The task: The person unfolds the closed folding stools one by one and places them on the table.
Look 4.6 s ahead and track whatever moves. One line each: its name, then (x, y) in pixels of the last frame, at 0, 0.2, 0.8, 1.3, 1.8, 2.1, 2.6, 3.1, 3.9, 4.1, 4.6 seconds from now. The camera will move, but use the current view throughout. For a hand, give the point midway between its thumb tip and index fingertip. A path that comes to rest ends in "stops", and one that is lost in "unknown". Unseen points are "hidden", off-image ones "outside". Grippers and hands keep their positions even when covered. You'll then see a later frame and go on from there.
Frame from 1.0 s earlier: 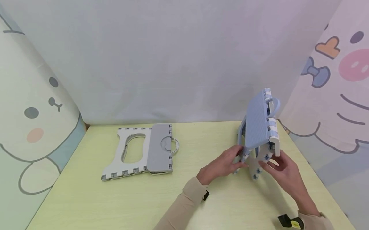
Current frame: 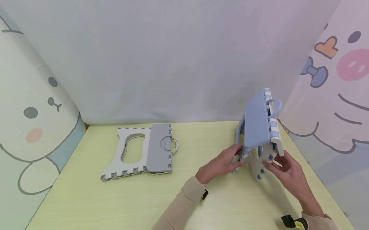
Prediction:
right hand: (270, 157) (271, 157) (273, 158) (274, 158) (276, 158) (277, 158) (278, 158) (279, 159) (281, 159) stops

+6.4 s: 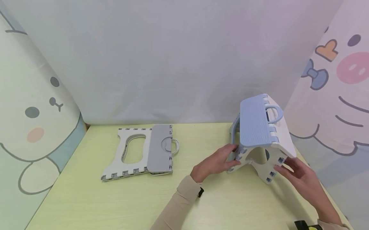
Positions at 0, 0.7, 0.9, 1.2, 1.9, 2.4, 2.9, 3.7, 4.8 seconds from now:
left hand: (242, 158) (239, 156) (238, 155) (236, 152) (231, 143) (231, 136) (237, 134) (250, 141) (255, 146)
right hand: (282, 164) (288, 168) (290, 166) (294, 164) (299, 158) (304, 155) (305, 151) (297, 150) (291, 154)

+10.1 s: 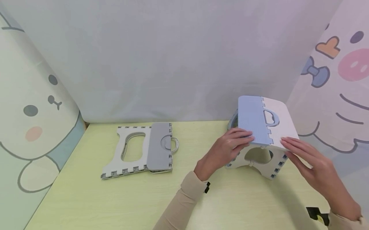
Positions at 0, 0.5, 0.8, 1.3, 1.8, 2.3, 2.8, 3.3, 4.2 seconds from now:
left hand: (253, 143) (254, 143) (254, 144) (251, 144) (247, 145) (242, 147) (239, 150) (237, 152) (231, 156)
right hand: (290, 152) (290, 152) (290, 153) (290, 155) (286, 157) (278, 160) (270, 162) (263, 164) (254, 165)

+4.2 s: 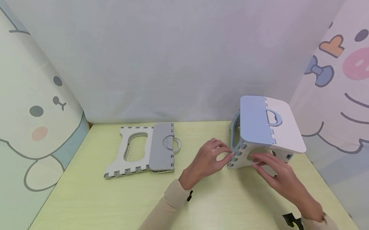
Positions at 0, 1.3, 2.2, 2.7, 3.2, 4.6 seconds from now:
left hand: (233, 156) (223, 160) (214, 162) (211, 163) (207, 163) (192, 164)
right hand: (256, 165) (242, 166) (235, 167) (232, 167) (229, 164) (216, 161)

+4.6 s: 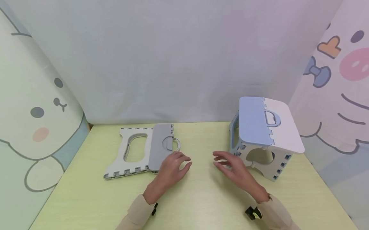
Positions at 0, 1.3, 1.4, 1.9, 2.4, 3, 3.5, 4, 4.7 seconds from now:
left hand: (191, 164) (180, 164) (179, 164) (174, 163) (169, 163) (162, 163) (158, 163) (153, 163) (146, 163)
right hand: (215, 161) (210, 157) (209, 156) (206, 155) (205, 155) (203, 154) (200, 153) (197, 153) (194, 151)

